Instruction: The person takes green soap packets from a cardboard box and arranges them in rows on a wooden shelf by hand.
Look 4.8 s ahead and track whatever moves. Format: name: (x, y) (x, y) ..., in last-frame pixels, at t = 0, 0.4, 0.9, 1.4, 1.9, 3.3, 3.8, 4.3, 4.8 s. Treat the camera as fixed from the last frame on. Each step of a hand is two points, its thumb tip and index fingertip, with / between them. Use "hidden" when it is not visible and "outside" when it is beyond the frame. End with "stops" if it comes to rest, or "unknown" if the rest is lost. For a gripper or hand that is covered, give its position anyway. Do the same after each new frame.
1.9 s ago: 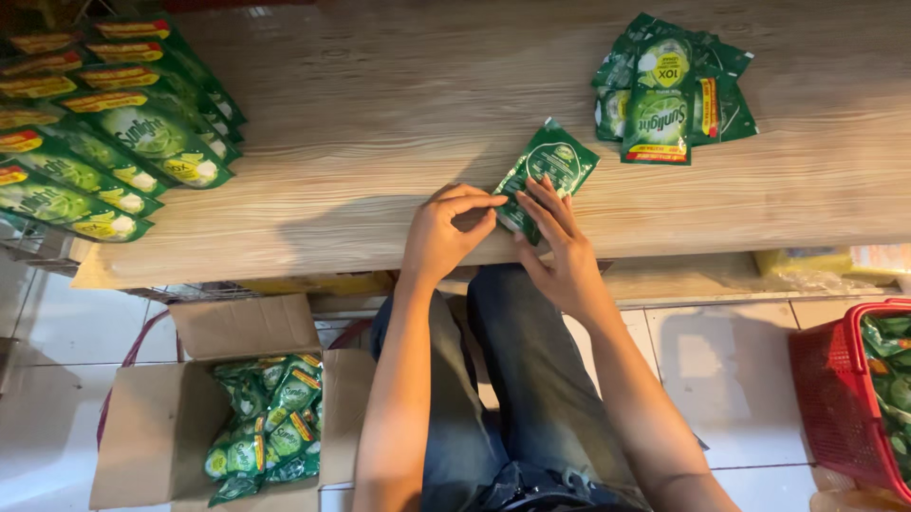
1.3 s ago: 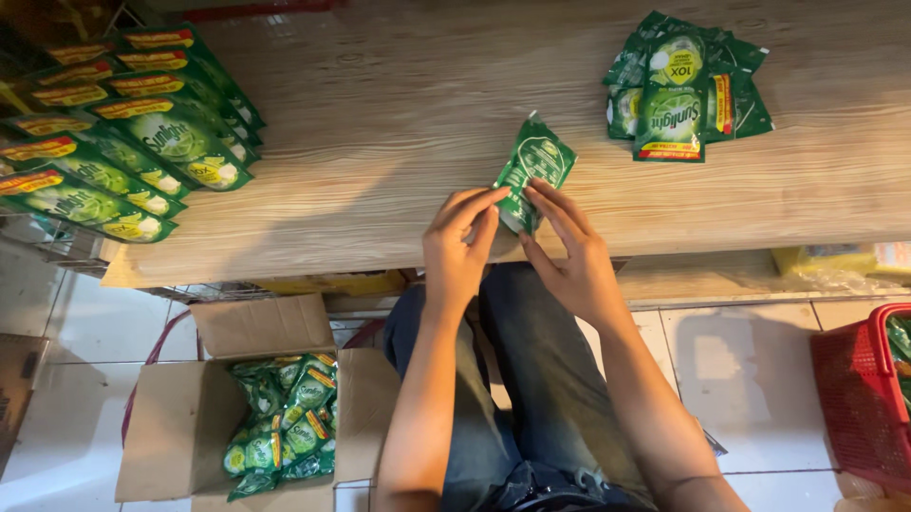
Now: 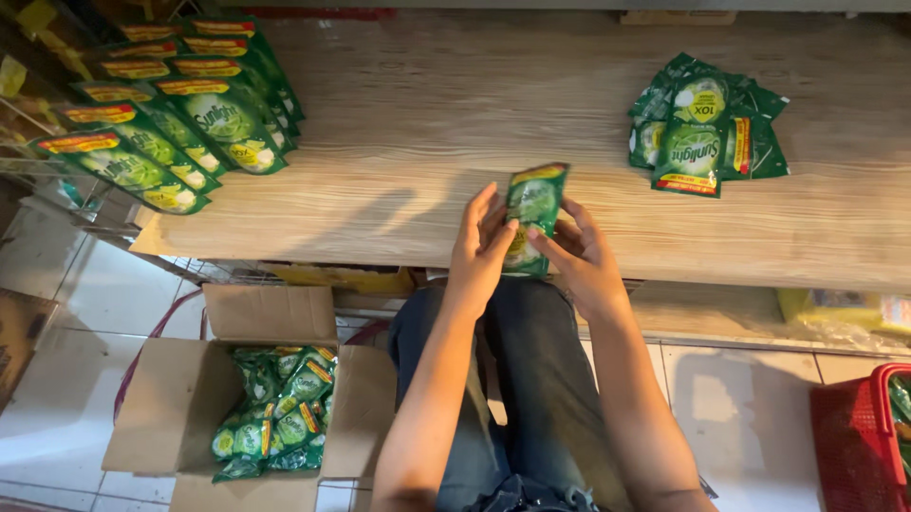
green Sunlight soap packet: (532, 216) (515, 195) (516, 186) (485, 188) (312, 157) (208, 138) stops
green Sunlight soap packet: (695, 135) (695, 135) (695, 135) (695, 135) (695, 135) (695, 135) (564, 135) (517, 154) (505, 158)
green Sunlight soap packet: (736, 146) (736, 146) (736, 146) (736, 146) (736, 146) (736, 146) (736, 146) (648, 98) (570, 105)
left hand: (513, 225)/(494, 189) (513, 193)/(510, 172) (528, 162)/(520, 146) (481, 145)/(489, 152) (297, 218)/(245, 187) (486, 168)/(476, 135) (498, 159)/(468, 126) (470, 155)/(453, 124) (495, 163)/(473, 125)
right hand: (534, 238)/(553, 194) (529, 221)/(546, 166) (537, 159)/(550, 150) (518, 202)/(517, 195) (361, 161)/(361, 164) (621, 155)/(638, 125) (552, 198)/(563, 156) (628, 129)/(636, 128) (613, 180)/(588, 139)

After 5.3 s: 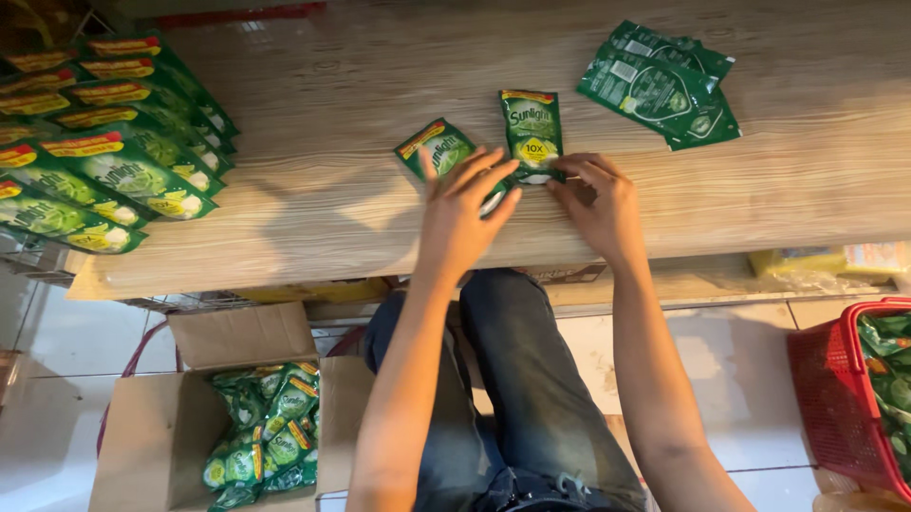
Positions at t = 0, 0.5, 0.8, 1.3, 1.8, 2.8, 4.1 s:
green Sunlight soap packet: (450, 162) (441, 167) (441, 167) (442, 158) (444, 170) (364, 336) (376, 380)
green Sunlight soap packet: (532, 135) (549, 144) (553, 144) (547, 160) (563, 169) (565, 218) (565, 218)
left hand: (517, 194)/(509, 163) (539, 188)/(540, 164) (526, 185)/(534, 166) (507, 198)/(497, 162) (442, 219)/(432, 185) (375, 392)/(368, 350) (355, 394)/(361, 366)
right hand: (551, 184)/(554, 164) (568, 180)/(570, 163) (569, 192)/(569, 170) (545, 200)/(540, 171) (579, 190)/(569, 173) (403, 364)/(390, 339) (415, 349)/(404, 337)

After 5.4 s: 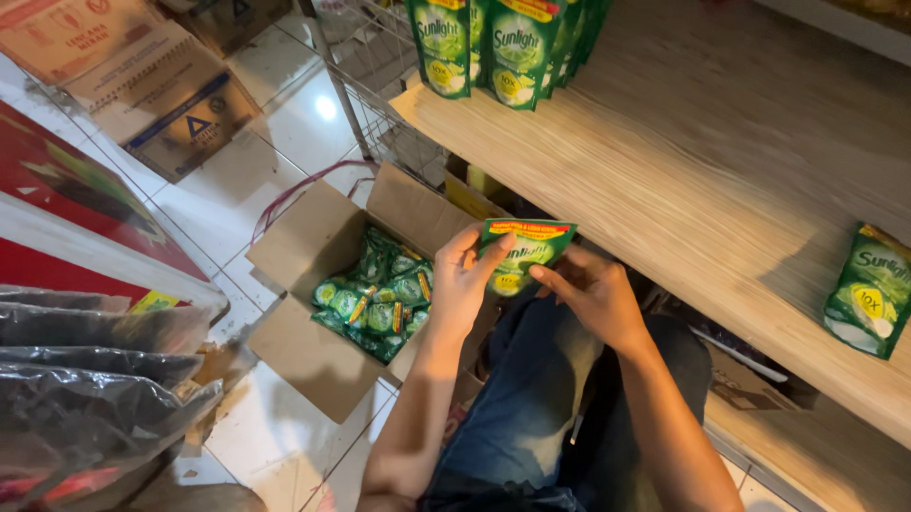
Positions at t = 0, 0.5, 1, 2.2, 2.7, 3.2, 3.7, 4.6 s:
green Sunlight soap packet: (521, 256) (515, 81) (484, 73) (525, 36) stops
green Sunlight soap packet: (873, 290) (873, 290) (873, 290) (801, 240) (759, 217) (720, 227) (743, 219) (714, 239)
left hand: (509, 243)/(512, 233) (478, 139)/(460, 103) (493, 156)/(471, 114) (644, 160)/(652, 146) (677, 241)/(682, 213) (658, 248)/(660, 210) (668, 265)/(683, 233) (659, 248)/(658, 233)
right hand: (538, 272)/(536, 260) (522, 103)/(524, 108) (502, 126)/(502, 127) (759, 265)/(798, 248) (713, 256)/(749, 233) (706, 268)/(713, 249) (698, 275)/(711, 255) (684, 299)/(688, 281)

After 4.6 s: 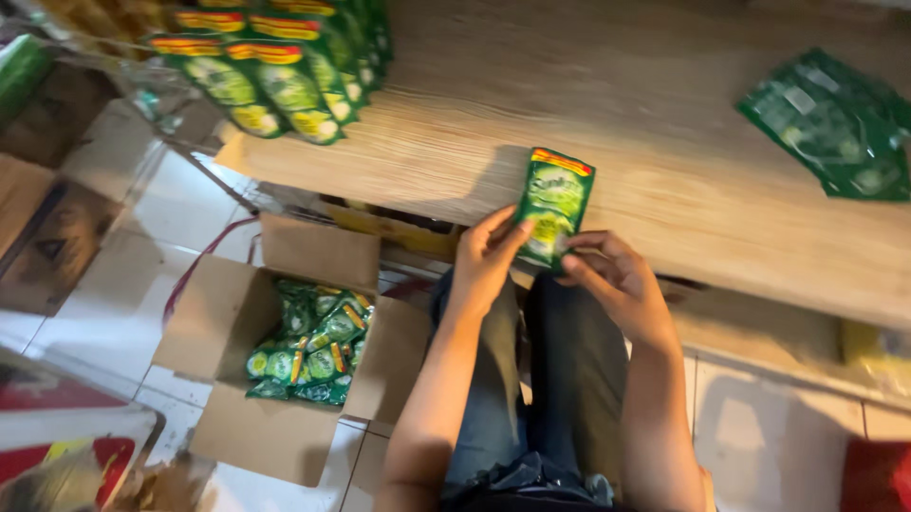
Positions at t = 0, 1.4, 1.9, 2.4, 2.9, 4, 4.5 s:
green Sunlight soap packet: (552, 208) (419, 36) (411, 31) outside stops
green Sunlight soap packet: (804, 121) (804, 121) (804, 121) (804, 121) (719, 79) (630, 123) (590, 114)
green Sunlight soap packet: (874, 174) (874, 174) (874, 174) (874, 174) (874, 174) (813, 98) (795, 118)
left hand: (529, 224)/(528, 206) (413, 147)/(415, 137) (416, 145)/(414, 132) (440, 117)/(429, 91) (547, 129)/(520, 84) (546, 131)/(524, 100) (566, 160)/(550, 92)
right hand: (571, 263)/(570, 242) (433, 77)/(441, 58) (429, 83)/(442, 57) (636, 128)/(655, 87) (673, 135)/(700, 100) (700, 160)/(724, 120) (635, 128)/(626, 114)

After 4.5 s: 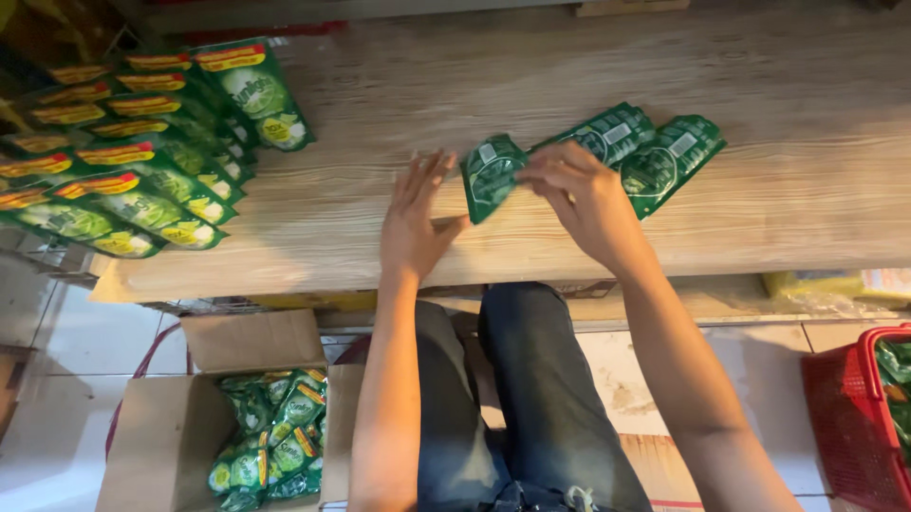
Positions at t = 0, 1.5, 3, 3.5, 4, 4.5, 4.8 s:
green Sunlight soap packet: (492, 175) (466, 153) (443, 175) (319, 126) (258, 109) stops
left hand: (480, 219)/(451, 158) (452, 194)/(447, 183) (400, 182)/(399, 180) (339, 199)/(332, 186) (332, 195)/(328, 181) (500, 177)/(497, 134) (573, 187)/(564, 147)
right hand: (533, 187)/(522, 176) (500, 195)/(495, 171) (458, 189)/(455, 188) (353, 140)/(362, 144) (354, 157)/(354, 135) (565, 176)/(564, 165) (593, 189)/(614, 155)

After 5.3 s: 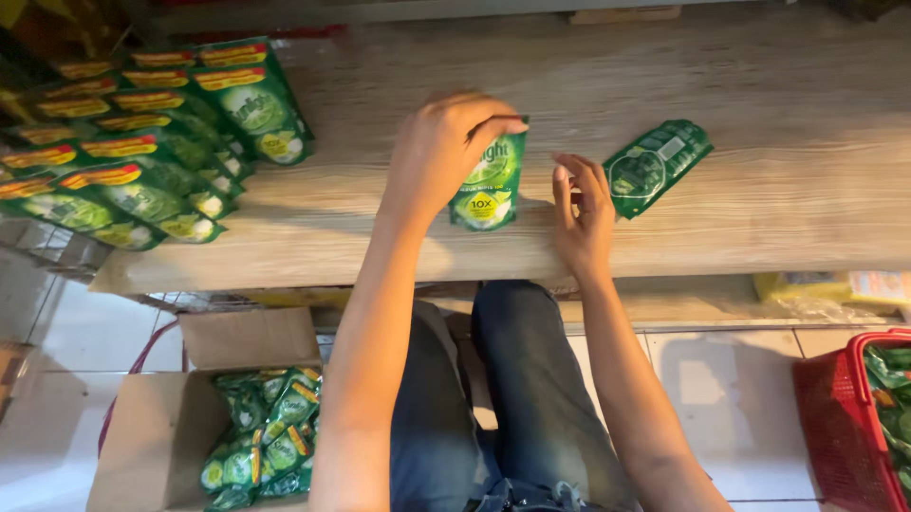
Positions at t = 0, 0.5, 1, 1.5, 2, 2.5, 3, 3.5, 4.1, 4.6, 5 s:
green Sunlight soap packet: (488, 174) (474, 170) (486, 168) (481, 163) (326, 136) (269, 142) (259, 133) (244, 128) (232, 119) stops
green Sunlight soap packet: (653, 168) (653, 168) (653, 168) (653, 168) (653, 168) (653, 168) (653, 168) (653, 168) (653, 168) (619, 155) (472, 175)
left hand: (512, 124)/(510, 121) (494, 167)/(418, 79) (493, 238)/(476, 173) (468, 209)/(446, 171) (315, 162)/(310, 154) (268, 166)/(263, 159) (262, 175)/(245, 157) (252, 174)/(235, 143) (282, 167)/(271, 142) (367, 196)/(346, 169) (374, 206)/(362, 180)
right hand: (557, 172)/(554, 159) (517, 197)/(519, 193) (533, 180)/(532, 186) (528, 191)/(530, 188) (417, 199)/(420, 166) (313, 171)/(318, 155) (311, 175)/(314, 150) (311, 187)/(312, 143) (342, 202)/(332, 163) (530, 191)/(565, 156) (439, 258)/(441, 207)

